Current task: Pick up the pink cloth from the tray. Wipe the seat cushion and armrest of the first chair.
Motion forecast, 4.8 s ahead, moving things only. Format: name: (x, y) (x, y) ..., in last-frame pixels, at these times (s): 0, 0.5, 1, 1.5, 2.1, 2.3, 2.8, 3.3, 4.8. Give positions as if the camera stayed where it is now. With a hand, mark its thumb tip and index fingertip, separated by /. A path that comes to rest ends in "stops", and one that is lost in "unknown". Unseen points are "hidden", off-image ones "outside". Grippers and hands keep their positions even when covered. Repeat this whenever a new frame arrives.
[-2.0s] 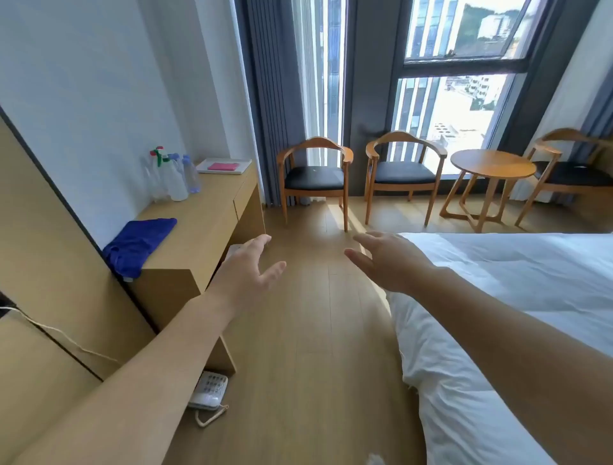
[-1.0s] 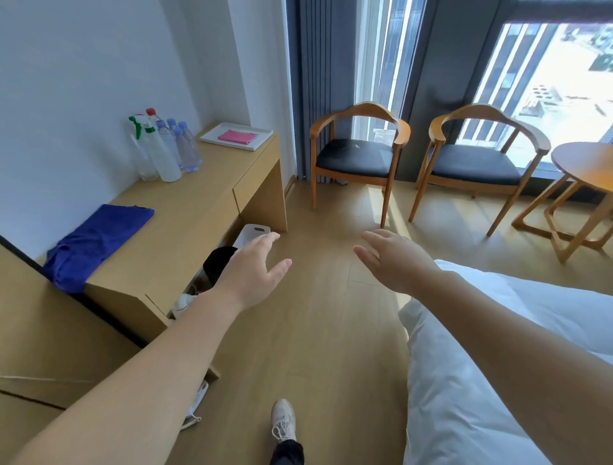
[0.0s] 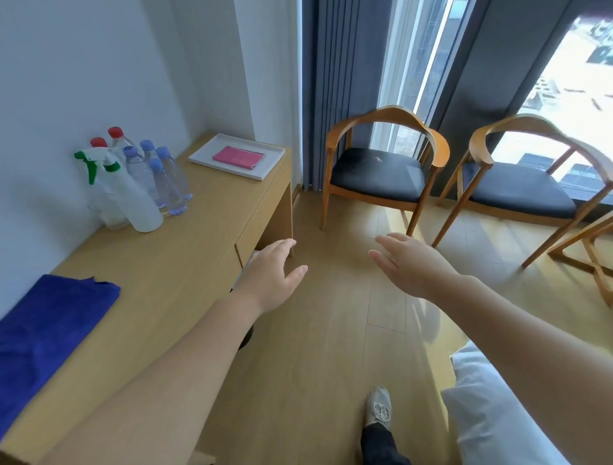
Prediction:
pink cloth: (239, 157) (239, 157) (239, 157) (239, 157) (239, 157) (239, 157) (239, 157) (244, 157) (373, 112)
left hand: (305, 262)/(294, 237) (315, 202)/(302, 188) (292, 171)/(279, 161) (266, 147)/(256, 141) (249, 143)/(237, 140) (245, 142)/(233, 141) (242, 155)/(229, 153) (242, 159)/(237, 159) (364, 108)/(367, 108)
right hand: (370, 250)/(377, 246) (370, 182)/(369, 175) (331, 150)/(329, 147) (298, 131)/(298, 129) (273, 126)/(267, 125) (266, 130)/(259, 132) (250, 151)/(236, 150) (246, 151)/(244, 155) (381, 113)/(378, 113)

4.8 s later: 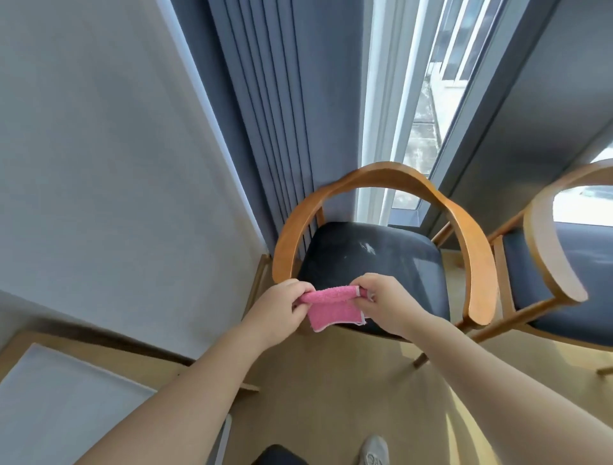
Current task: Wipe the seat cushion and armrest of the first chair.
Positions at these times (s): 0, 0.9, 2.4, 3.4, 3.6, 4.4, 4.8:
pink cloth: (334, 305) (336, 241) (339, 226) (317, 260) (313, 286) (331, 243) (340, 234)
left hand: (313, 301)/(321, 297) (306, 220)/(307, 206) (302, 221)/(305, 213) (301, 220)/(305, 211) (301, 221)/(305, 212) (300, 221)/(305, 210) (304, 223)/(309, 213)
right hand: (356, 297)/(347, 296) (345, 242)/(347, 245) (327, 226)/(334, 222) (302, 268)/(303, 261) (302, 299)/(300, 287) (326, 248)/(331, 232) (335, 231)/(342, 224)

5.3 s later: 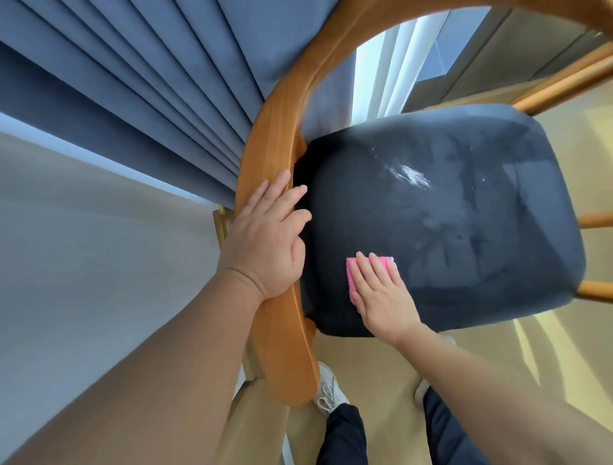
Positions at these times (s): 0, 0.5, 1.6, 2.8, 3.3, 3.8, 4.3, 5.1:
pink cloth: (369, 274) (371, 301) (361, 188) (363, 161) (388, 290) (380, 285) (399, 225) (420, 189)
left hand: (295, 227)/(306, 221) (293, 226)/(306, 220) (296, 227)/(305, 229) (297, 225)/(305, 228) (291, 226)/(303, 228) (293, 223)/(302, 222) (355, 246)/(347, 212) (386, 294)/(354, 237)
right hand: (356, 291)/(356, 262) (381, 295)/(374, 279) (407, 184)/(396, 176) (350, 154)/(356, 131) (371, 296)/(377, 267) (363, 292)/(360, 264) (384, 226)/(379, 201) (409, 187)/(411, 160)

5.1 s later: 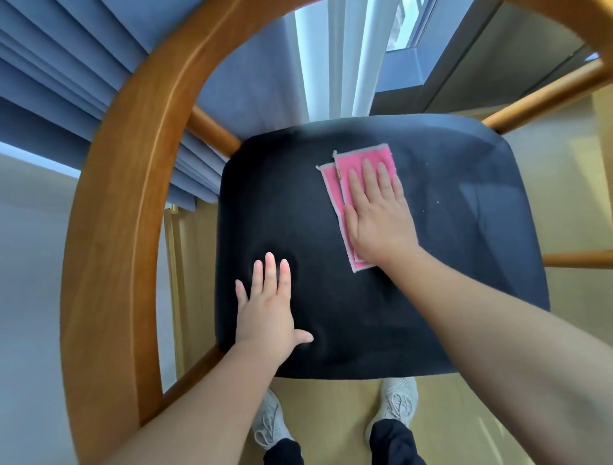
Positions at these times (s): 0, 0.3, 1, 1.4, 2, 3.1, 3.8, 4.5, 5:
pink cloth: (364, 205) (387, 304) (403, 220) (389, 157) (442, 282) (431, 153) (486, 245) (506, 294) (466, 160)
left hand: (313, 327)/(281, 255) (313, 331)/(281, 256) (342, 332)/(328, 257) (337, 332)/(328, 259) (343, 332)/(329, 258) (366, 317)/(364, 248) (367, 319)/(364, 248) (367, 322)/(368, 248) (365, 317)/(368, 248)
right hand: (350, 201)/(357, 170) (372, 303)/(381, 268) (385, 213)/(391, 180) (370, 146)/(373, 117) (425, 277)/(435, 243) (415, 136)/(422, 109) (472, 236)/(482, 205) (494, 275)/(507, 248) (455, 141)/(464, 120)

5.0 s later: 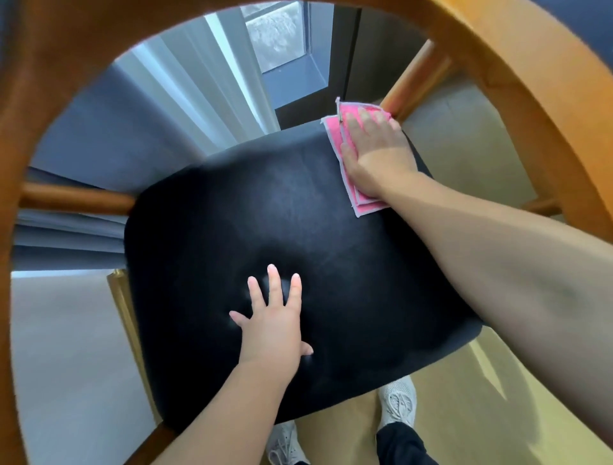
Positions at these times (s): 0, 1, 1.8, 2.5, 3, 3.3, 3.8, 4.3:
pink cloth: (366, 155) (439, 309) (209, 333) (291, 378) hidden hidden outside outside
left hand: (308, 342)/(293, 270) (248, 402)/(241, 360) outside outside unknown
right hand: (347, 140)/(352, 117) (420, 310)/(437, 277) (180, 350)/(166, 312) (293, 369)/(278, 374) unknown

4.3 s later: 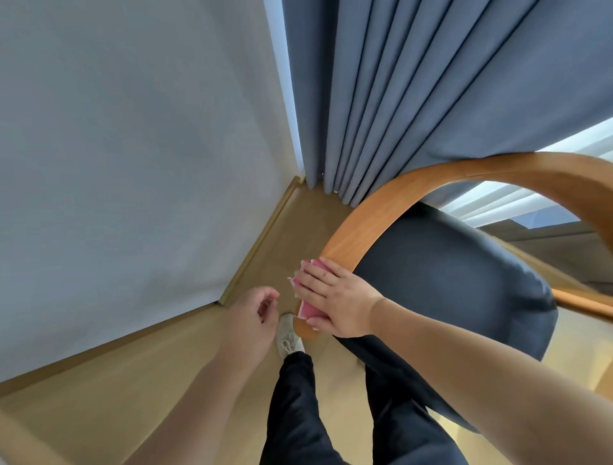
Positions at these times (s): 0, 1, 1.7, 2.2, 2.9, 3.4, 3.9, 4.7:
pink cloth: (312, 292) (370, 208) (418, 180) (455, 176) (547, 167) (581, 173) outside outside
left hand: (275, 304)/(281, 296) (365, 263)/(362, 223) (395, 232)/(400, 194) (389, 225)/(408, 191) (423, 217)/(436, 181) (504, 200)/(543, 158) (514, 201)/(567, 158) (525, 208)/(569, 163)
right hand: (308, 319)/(298, 283) (365, 215)/(364, 195) (415, 181)/(421, 164) (449, 180)/(457, 157) (537, 175)/(556, 154) (567, 182)/(590, 154) (600, 196)/outside outside

